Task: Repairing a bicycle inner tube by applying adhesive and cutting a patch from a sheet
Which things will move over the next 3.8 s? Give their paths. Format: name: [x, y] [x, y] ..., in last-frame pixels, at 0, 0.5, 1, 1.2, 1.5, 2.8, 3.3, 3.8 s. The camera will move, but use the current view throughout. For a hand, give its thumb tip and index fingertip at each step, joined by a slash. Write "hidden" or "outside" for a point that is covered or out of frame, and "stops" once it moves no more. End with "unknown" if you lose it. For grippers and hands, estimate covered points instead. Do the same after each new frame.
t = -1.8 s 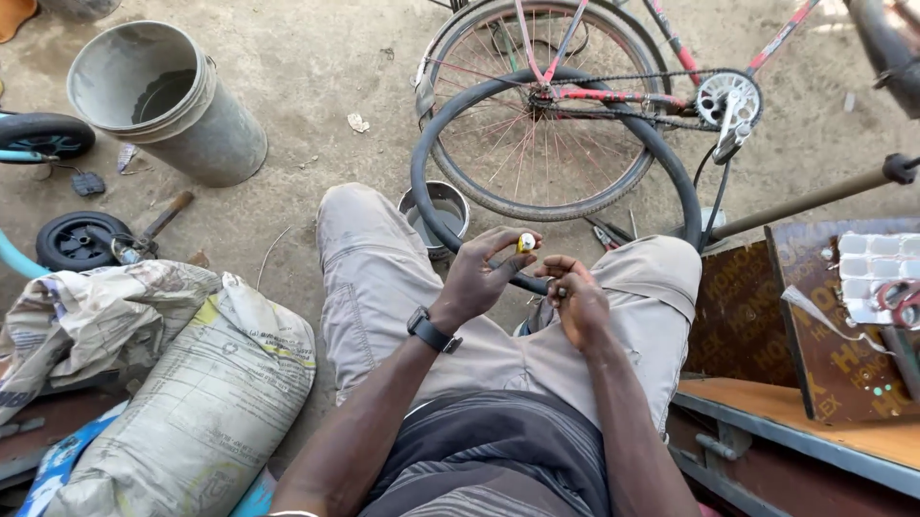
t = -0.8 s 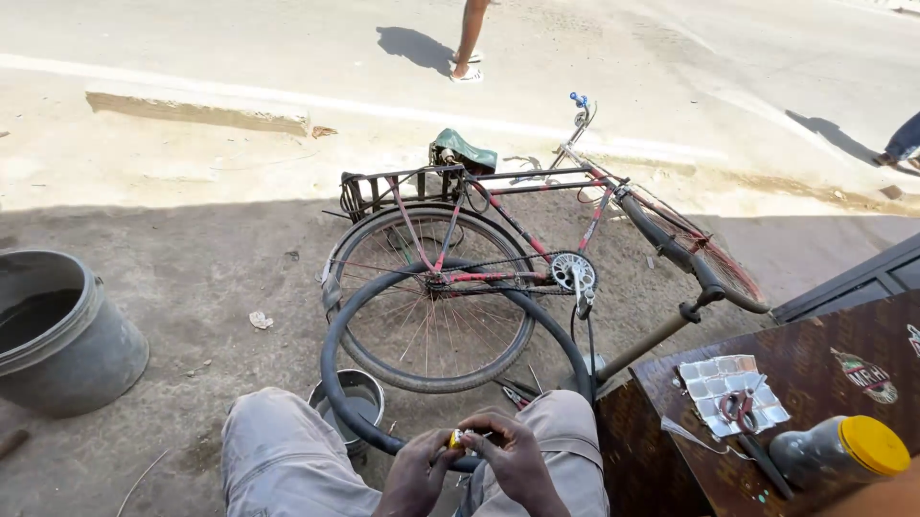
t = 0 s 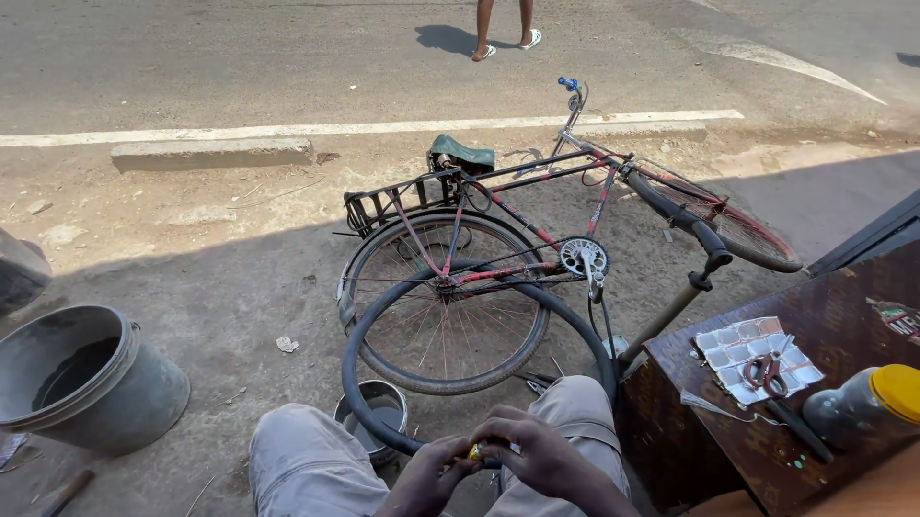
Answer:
yellow glue tube: [473, 452] [482, 451] [476, 445] [474, 445] [481, 444] [749, 413] [739, 418] [745, 423]
foil-backed sheet of tire patches: [756, 359] [756, 359] [756, 359] [756, 359] [756, 359] [756, 359] [756, 359] [748, 342]
left hand: [482, 465]/[486, 460] [504, 459]/[505, 454] [490, 451]/[493, 437] [489, 451]/[490, 435] [498, 449]/[497, 428] [474, 426]/[472, 407] [480, 434]/[481, 420] [469, 439]/[467, 424]
right hand: [480, 449]/[472, 445] [493, 445]/[512, 439] [485, 436]/[494, 434] [481, 442]/[487, 435] [493, 440]/[491, 433] [759, 429]/[769, 435] [770, 421]/[777, 415] [750, 360]/[786, 350]

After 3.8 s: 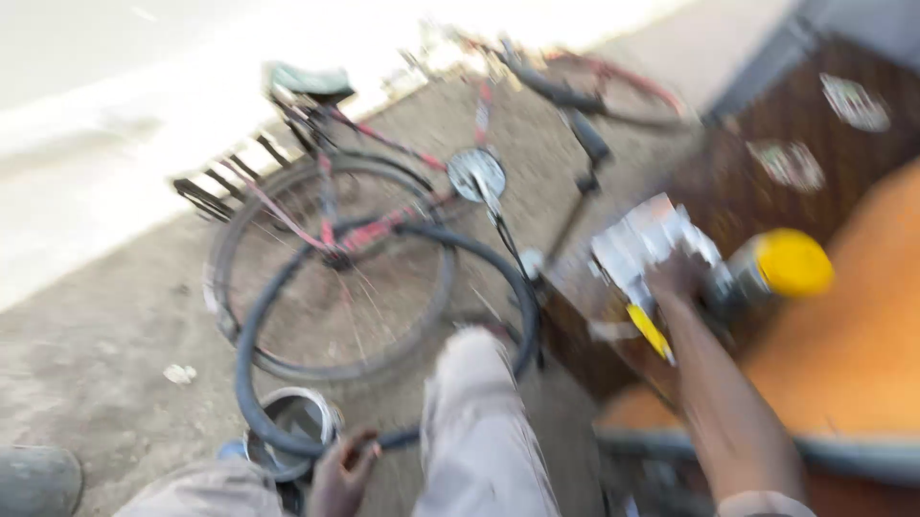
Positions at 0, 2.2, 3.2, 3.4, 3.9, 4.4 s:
red-handled scissors: hidden [513, 390] [462, 437] [457, 433] [411, 469] [417, 453]
foil-backed sheet of tire patches: [647, 244] [687, 250] [627, 302] [539, 392] [488, 451] [472, 451]
left hand: [378, 450]/[375, 432] [517, 393]/[535, 392] [427, 442]/[460, 441] [422, 447]/[448, 444] [410, 483]/[397, 473] [413, 458]/[401, 453]
right hand: [650, 266]/[683, 245] [640, 239]/[655, 234] [706, 257]/[708, 268] [603, 325]/[607, 327] [584, 421]/[594, 426] [498, 401]/[506, 379]

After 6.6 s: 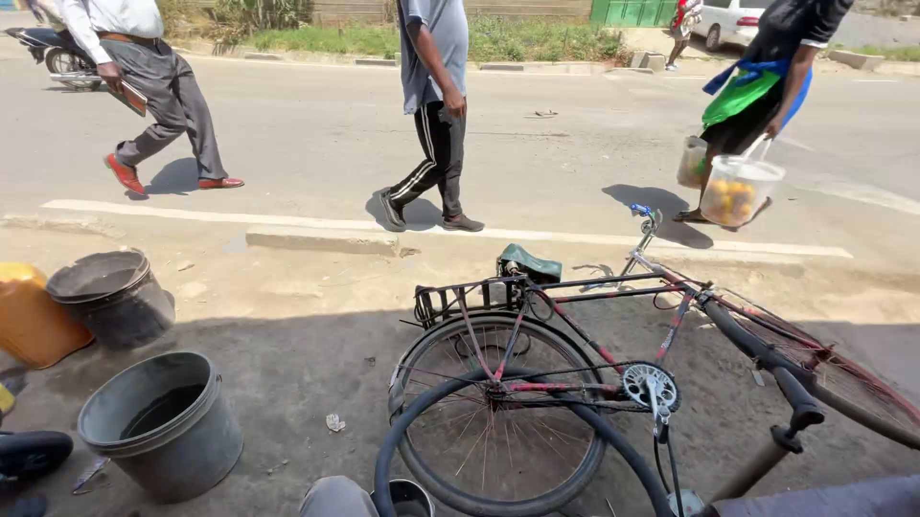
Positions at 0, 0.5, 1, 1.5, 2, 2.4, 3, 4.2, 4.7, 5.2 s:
red-handled scissors: hidden outside outside outside outside outside outside hidden hidden [646, 492]

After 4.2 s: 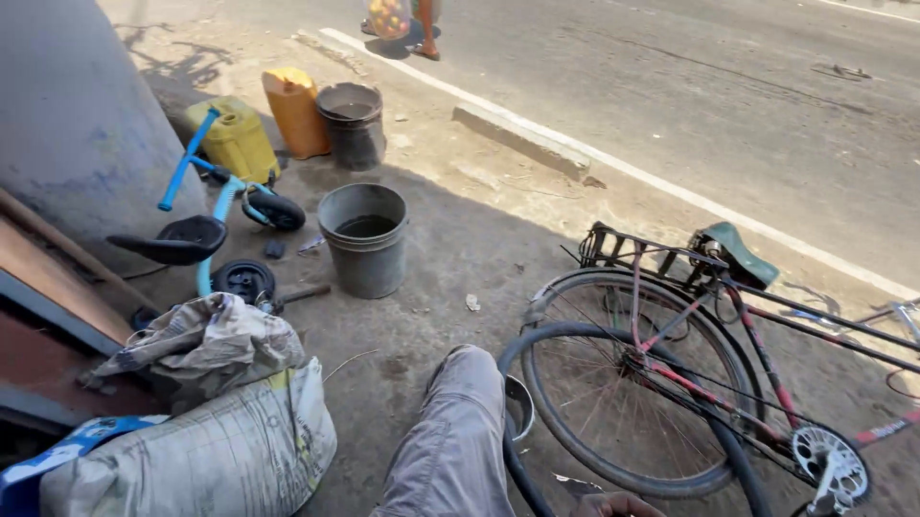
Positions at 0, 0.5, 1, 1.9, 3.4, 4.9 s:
foil-backed sheet of tire patches: hidden hidden outside outside [674, 468] outside

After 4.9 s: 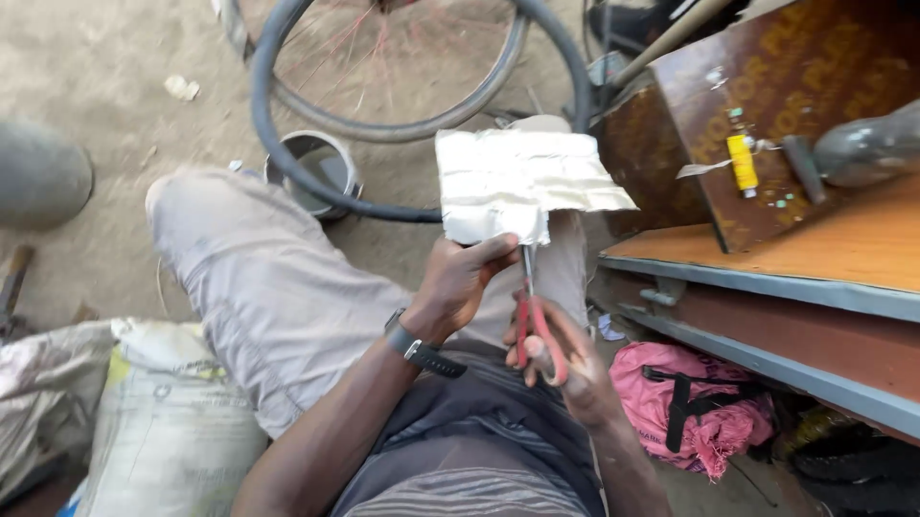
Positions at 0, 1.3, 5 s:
red-handled scissors: [535, 309] [522, 289] hidden
right hand: [529, 345]/[519, 302] [516, 323]/[511, 277] [499, 215]/[462, 175]

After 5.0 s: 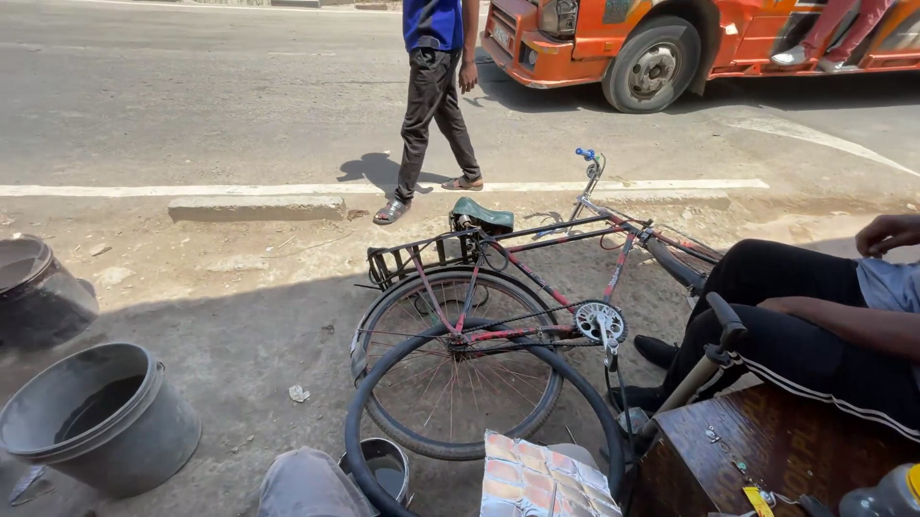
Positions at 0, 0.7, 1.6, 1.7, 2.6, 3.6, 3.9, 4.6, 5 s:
right hand: [526, 497]/[504, 471] outside outside outside outside stops

